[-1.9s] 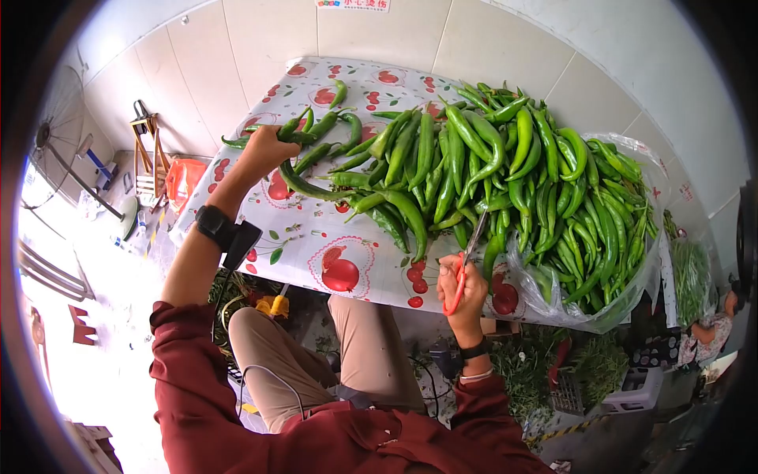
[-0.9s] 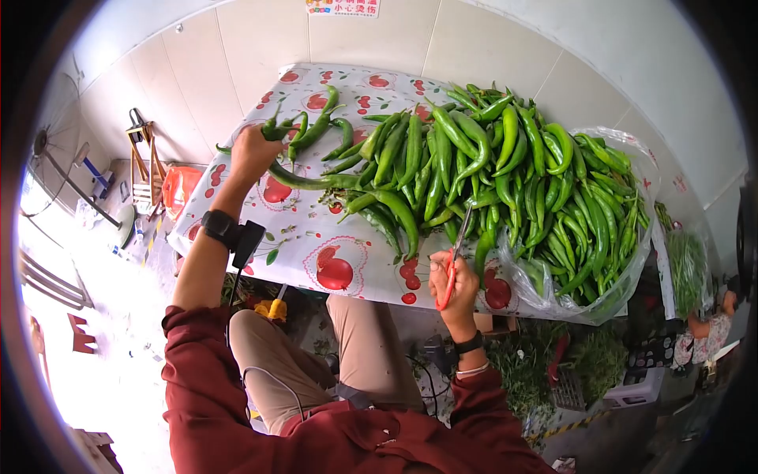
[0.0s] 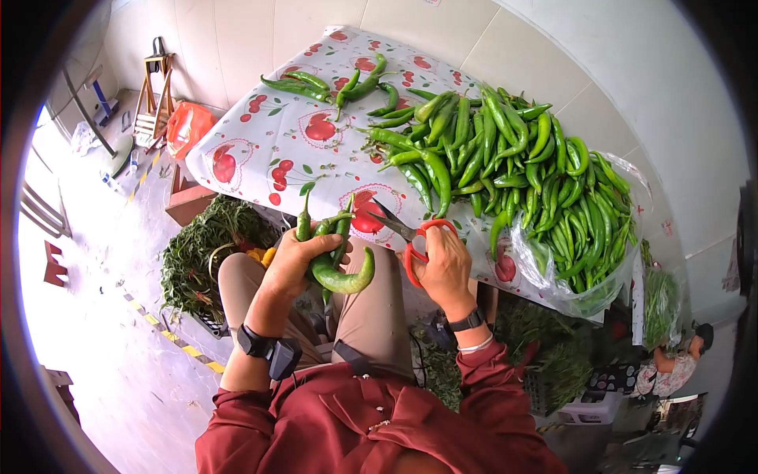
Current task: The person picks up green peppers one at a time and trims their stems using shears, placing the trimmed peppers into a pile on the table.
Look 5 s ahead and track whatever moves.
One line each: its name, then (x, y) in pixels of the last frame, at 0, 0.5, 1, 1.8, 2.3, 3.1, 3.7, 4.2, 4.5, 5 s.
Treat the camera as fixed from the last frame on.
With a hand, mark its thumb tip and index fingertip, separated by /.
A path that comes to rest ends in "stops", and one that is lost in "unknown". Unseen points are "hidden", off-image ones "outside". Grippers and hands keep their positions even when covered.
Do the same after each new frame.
red-handled shears: (410, 236) (396, 231) (398, 263) (394, 265) (404, 260) (440, 255) (453, 229) (454, 234) stops
bunch of long curved green peppers: (327, 251) (330, 263) (333, 258) (349, 269) (334, 259) (327, 237) (378, 111) (396, 108) (402, 110) (402, 110)
thick dark green pepper: (364, 88) (364, 88) (364, 88) (364, 88) (364, 88) (364, 88) (364, 88) (364, 88) (370, 81) (393, 97)
left hand: (336, 238)/(341, 233) (343, 253)/(347, 247) (342, 244)/(348, 236) (361, 259)/(365, 251) (342, 252)/(339, 228) (337, 240)/(335, 219) (388, 110)/(386, 106) (410, 96)/(401, 88) (379, 80)/(377, 76) (406, 98)/(397, 100)
right hand: (402, 250)/(425, 232) (394, 246)/(410, 227) (389, 280)/(407, 265) (386, 276)/(401, 273) (394, 279)/(413, 263) (427, 242)/(426, 246) (440, 236)/(439, 233) (437, 240)/(440, 234) stops

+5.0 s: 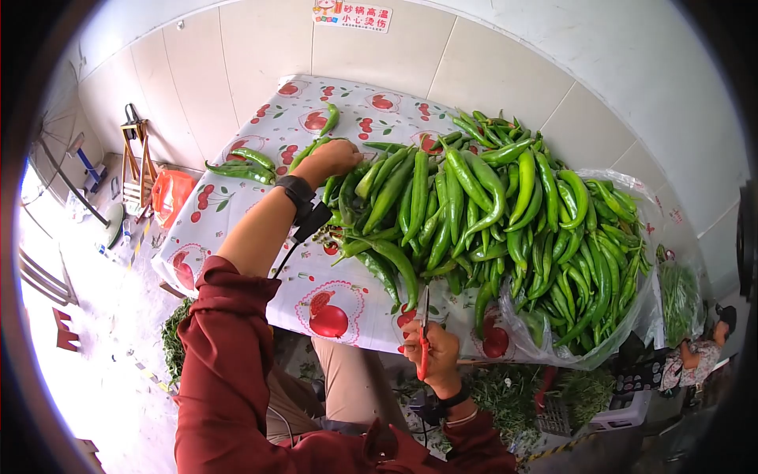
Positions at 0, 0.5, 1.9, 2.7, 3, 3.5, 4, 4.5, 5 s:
red-handled shears: (424, 333) (423, 334) (402, 372) (445, 334) (447, 332) (448, 333) (449, 331) (446, 330) (423, 349)
thick dark green pepper: (351, 154) (355, 133) (343, 314) (270, 244) (274, 172) (299, 167) (287, 197) (295, 203) (334, 289)
left hand: (360, 158)/(353, 160) (361, 153)/(356, 147) (335, 365)/(331, 329) (288, 265)/(290, 259) (283, 187)/(286, 182) (289, 177)/(301, 167) (274, 215)/(296, 193) (294, 217)/(303, 195) (341, 303)/(350, 272)
right hand: (404, 340)/(406, 330) (399, 343)/(406, 330) (392, 415)/(371, 349) (427, 341)/(417, 332) (429, 342)/(417, 330) (424, 344)/(418, 330) (423, 343)/(417, 330) (424, 343)/(416, 329) (392, 370)/(404, 321)

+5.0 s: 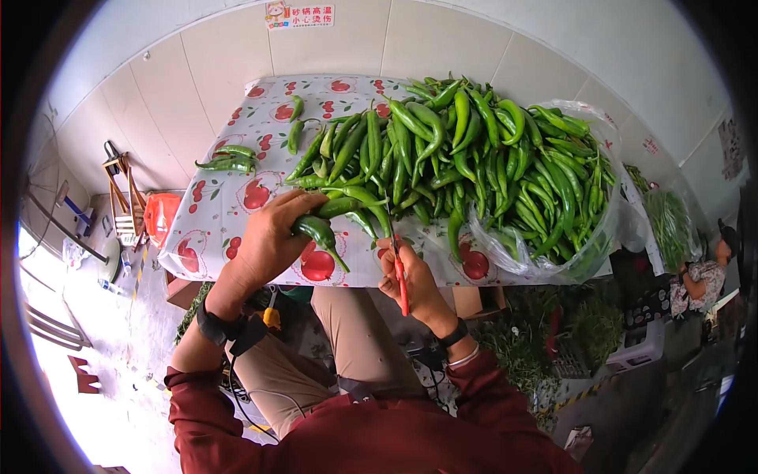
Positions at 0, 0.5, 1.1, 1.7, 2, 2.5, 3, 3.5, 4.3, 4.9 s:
red-handled shears: (398, 263) (418, 248) (430, 245) (429, 247) (407, 246) (369, 257) (378, 251) (421, 239) (414, 258) (415, 257)
thick dark green pepper: (315, 229) (316, 227) (290, 126) (271, 132) (263, 174) (299, 237) (307, 253) (264, 172) (286, 157) (286, 157)
left hand: (317, 225)/(320, 197) (319, 221)/(321, 194) (298, 135)/(286, 130) (278, 139)/(262, 128) (270, 173)/(248, 157) (302, 225)/(278, 203) (308, 241)/(286, 219) (271, 177)/(255, 164) (309, 114)/(300, 115) (274, 118)/(276, 124)
right hand: (371, 282)/(378, 245) (399, 259)/(397, 260) (411, 257)/(410, 250) (410, 257)/(409, 248) (394, 272)/(381, 242) (371, 291)/(335, 266) (375, 268)/(350, 283) (402, 246)/(397, 248) (392, 265)/(393, 253) (392, 267)/(396, 254)

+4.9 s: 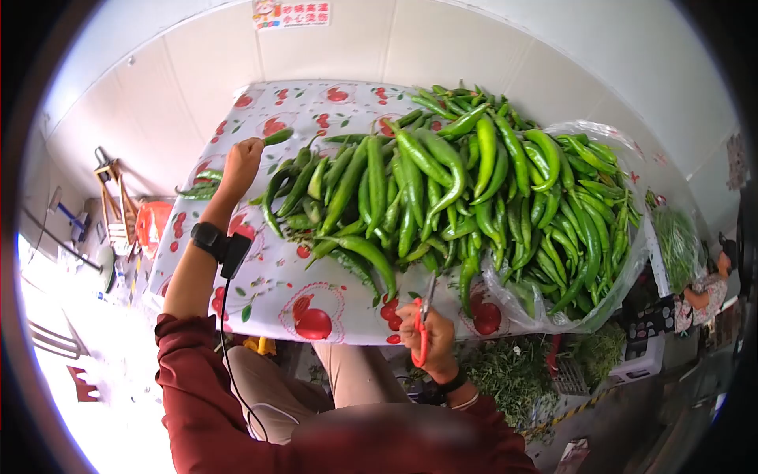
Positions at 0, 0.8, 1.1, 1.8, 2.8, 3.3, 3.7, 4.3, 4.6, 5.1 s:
small curved green pepper: (276, 137) (229, 215) (213, 199) (232, 188) (227, 249) (259, 276) (279, 321) (247, 260) (260, 279) (262, 289)
bunch of slender green peppers: (203, 186) (203, 186) (205, 188) (229, 183) (226, 245) (254, 268) (276, 308) (245, 253) (257, 270) (260, 278)
left hand: (258, 141)/(262, 147) (217, 234)/(221, 207) (199, 215)/(210, 193) (220, 199)/(223, 172) (223, 275)/(213, 248) (238, 292)/(238, 258) (258, 333)/(259, 293) (238, 282)/(229, 244) (247, 295)/(243, 256) (251, 300)/(247, 262)

